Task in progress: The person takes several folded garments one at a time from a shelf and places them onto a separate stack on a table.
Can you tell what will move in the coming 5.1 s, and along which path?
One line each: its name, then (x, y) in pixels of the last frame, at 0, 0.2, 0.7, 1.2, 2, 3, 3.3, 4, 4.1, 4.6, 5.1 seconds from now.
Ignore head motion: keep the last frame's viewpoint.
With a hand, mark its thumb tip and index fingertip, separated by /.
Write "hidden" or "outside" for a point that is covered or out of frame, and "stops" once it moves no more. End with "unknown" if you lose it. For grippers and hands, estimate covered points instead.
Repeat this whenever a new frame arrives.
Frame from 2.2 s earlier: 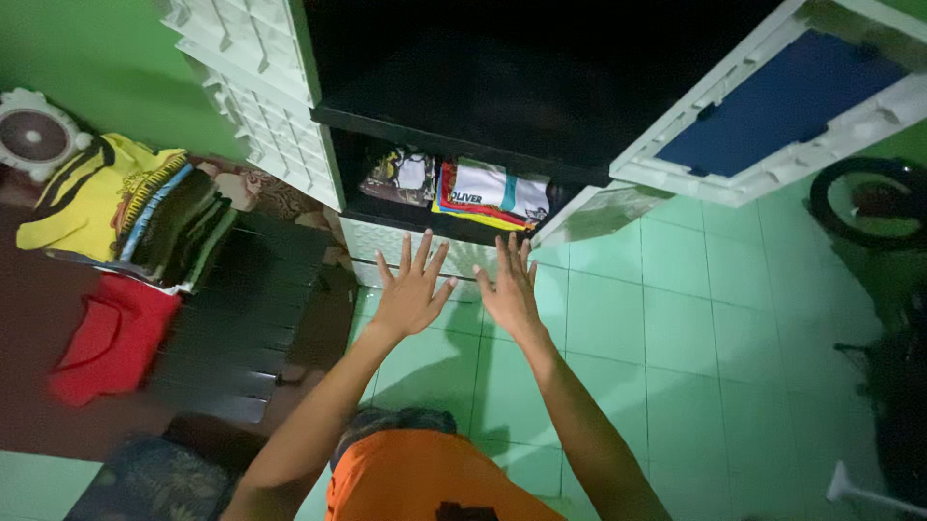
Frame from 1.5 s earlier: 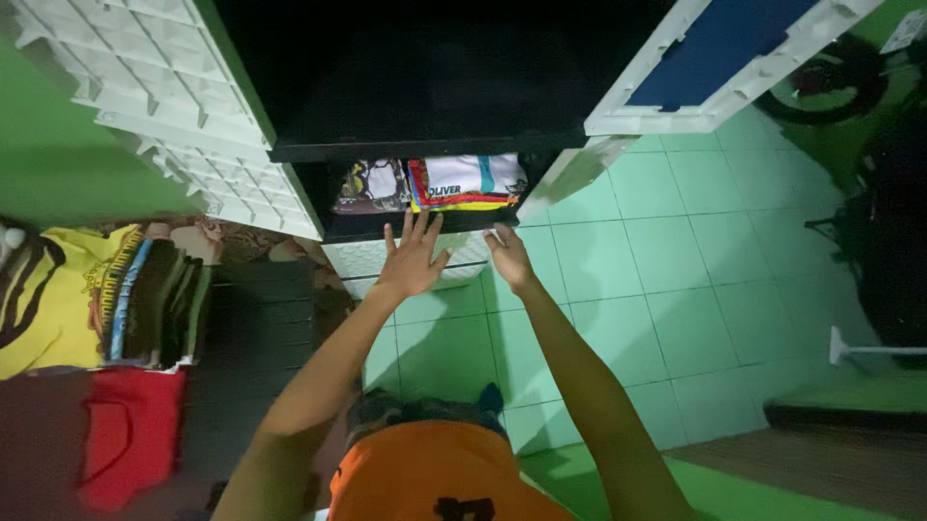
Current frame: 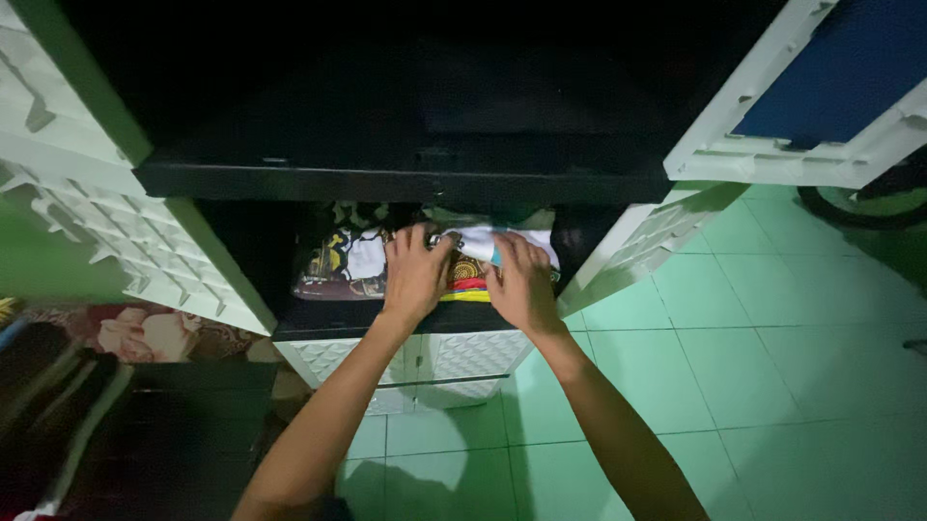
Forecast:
white shirt with teal collar: (485, 243) (486, 236) (463, 234) (409, 269) hidden hidden hidden outside outside outside outside
left hand: (447, 260)/(452, 240) (450, 265)/(438, 236) (456, 260)/(477, 253) (361, 264)/(420, 251) outside unknown
right hand: (488, 268)/(496, 234) (491, 258)/(491, 228) (488, 264)/(483, 231) (428, 385)/(401, 328) outside unknown

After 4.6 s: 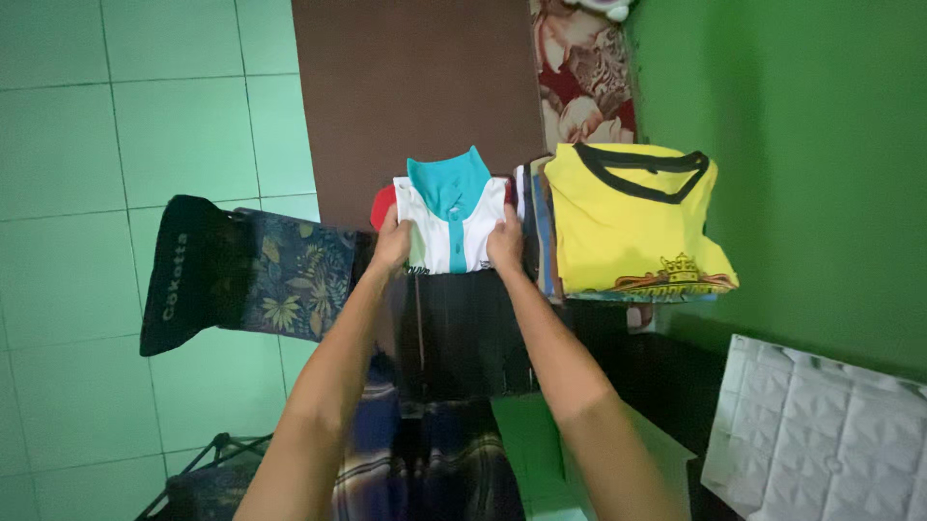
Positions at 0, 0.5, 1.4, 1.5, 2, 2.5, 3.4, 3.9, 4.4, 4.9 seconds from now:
white shirt with teal collar: (453, 217) (453, 214) (461, 115) stops
left hand: (411, 217)/(415, 199) (411, 216)/(411, 196) (445, 252)/(438, 219) (444, 255)/(438, 223) (455, 289)/(436, 248) (518, 418)/(513, 360) outside outside outside outside
right hand: (499, 220)/(506, 201) (504, 218)/(510, 203) (461, 234)/(477, 204) (460, 237)/(477, 206) (475, 256)/(493, 226) (570, 420)/(599, 372) outside outside outside outside

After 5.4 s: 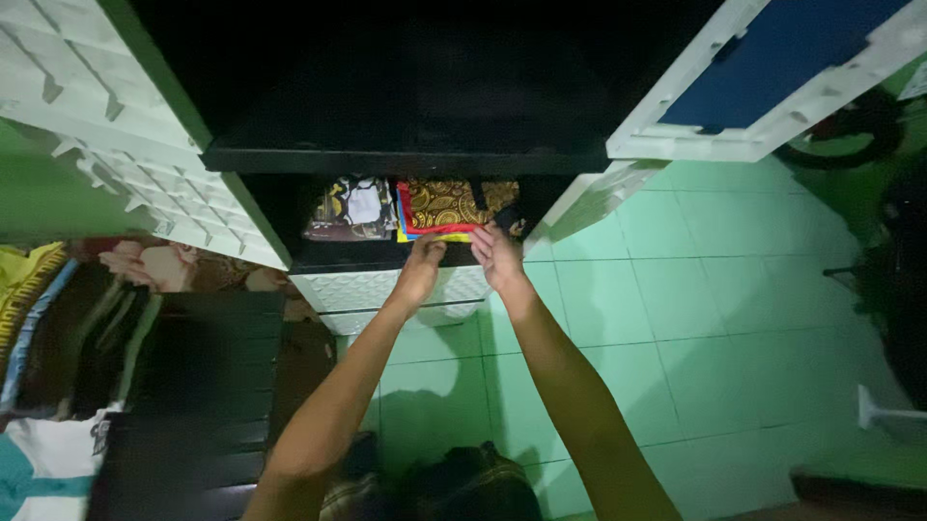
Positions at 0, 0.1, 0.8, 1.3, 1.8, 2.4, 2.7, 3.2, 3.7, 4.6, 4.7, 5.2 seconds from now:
black and gold paisley shirt: (461, 201) (461, 201) (455, 200) (445, 233) (410, 275) (312, 394) (269, 478) outside outside outside outside outside
left hand: (441, 245)/(439, 235) (438, 239)/(437, 229) (429, 242)/(443, 237) (413, 244)/(455, 255) (363, 267)/(409, 267) (233, 384)/(290, 372) outside/(163, 499) outside outside outside outside outside
right hand: (492, 222)/(483, 221) (493, 216)/(484, 213) (472, 208)/(473, 220) (454, 255)/(454, 274) (436, 340)/(427, 343) (397, 368)/(374, 364) (362, 418)/(336, 406) outside/(163, 507) outside outside outside outside

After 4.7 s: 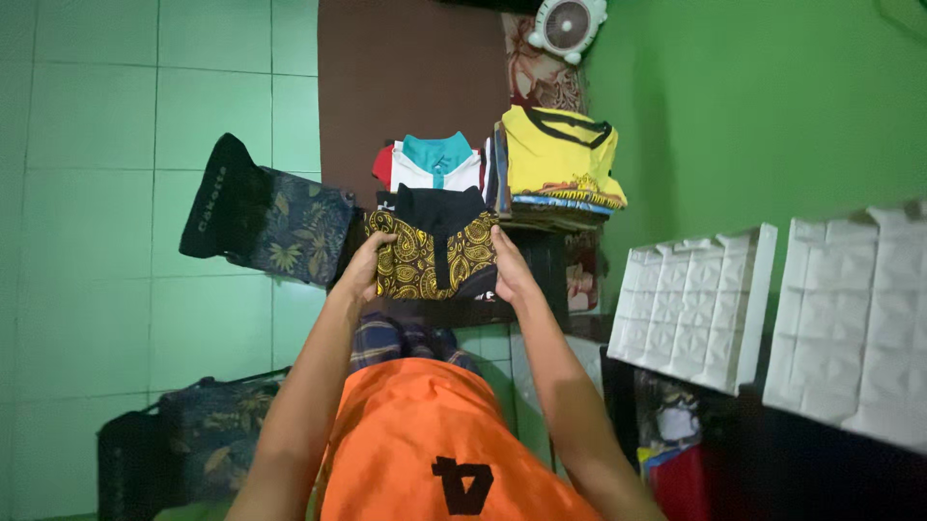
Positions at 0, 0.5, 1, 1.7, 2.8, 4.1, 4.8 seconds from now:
black and gold paisley shirt: (435, 246) (442, 211) (434, 180) (430, 170) (439, 163) stops
left hand: (393, 236)/(411, 237) (413, 204)/(418, 193) (402, 167)/(398, 147) (404, 159)/(402, 142) (420, 179)/(419, 157) (451, 192)/(434, 154) (534, 255)/(537, 208)
right hand: (495, 227)/(477, 222) (483, 207)/(479, 195) (470, 171)/(474, 161) (464, 164)/(468, 152) (432, 173)/(439, 154) (469, 207)/(478, 185) (566, 259)/(584, 238)

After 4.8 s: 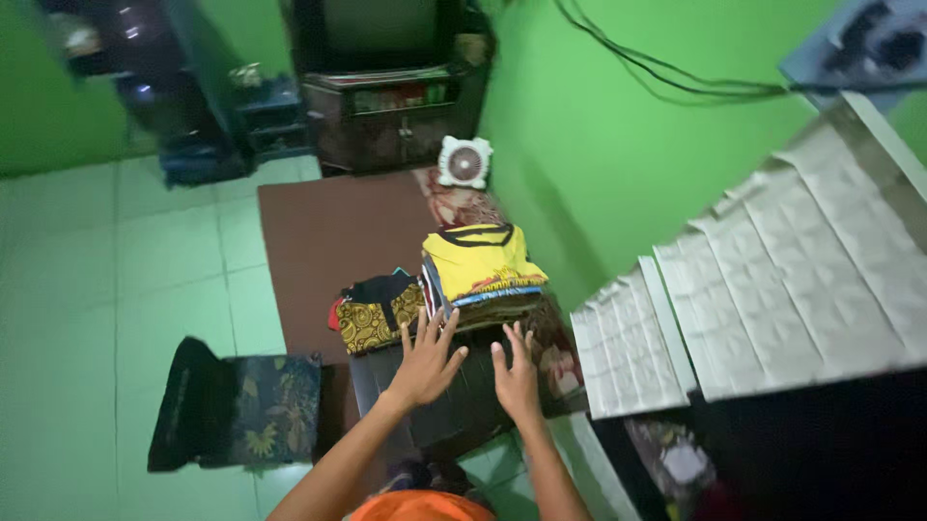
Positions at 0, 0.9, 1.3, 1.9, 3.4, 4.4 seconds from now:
left hand: (463, 351)/(453, 310) (568, 468)/(591, 419) outside/(687, 507) outside outside (768, 520)/outside
right hand: (496, 346)/(507, 323) (599, 492)/(627, 481) outside outside outside outside

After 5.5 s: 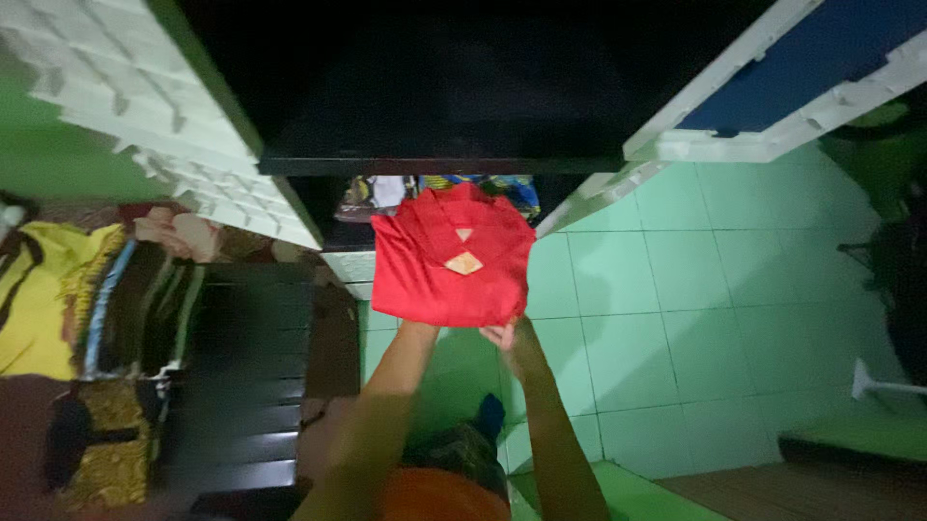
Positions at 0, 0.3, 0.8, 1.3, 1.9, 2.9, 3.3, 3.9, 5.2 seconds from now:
red shirt with diamond patch: (452, 260) (417, 330) (355, 495) outside outside outside outside outside outside
left hand: (405, 243)/(446, 225) (371, 279)/(419, 256) (254, 383)/(316, 327) outside/(181, 511) outside outside outside outside outside
right hand: (510, 305)/(486, 294) (511, 296)/(483, 278) (469, 318)/(436, 311) (350, 439)/(324, 404) outside outside outside (61, 520)/(38, 514) (62, 440)/(57, 428)

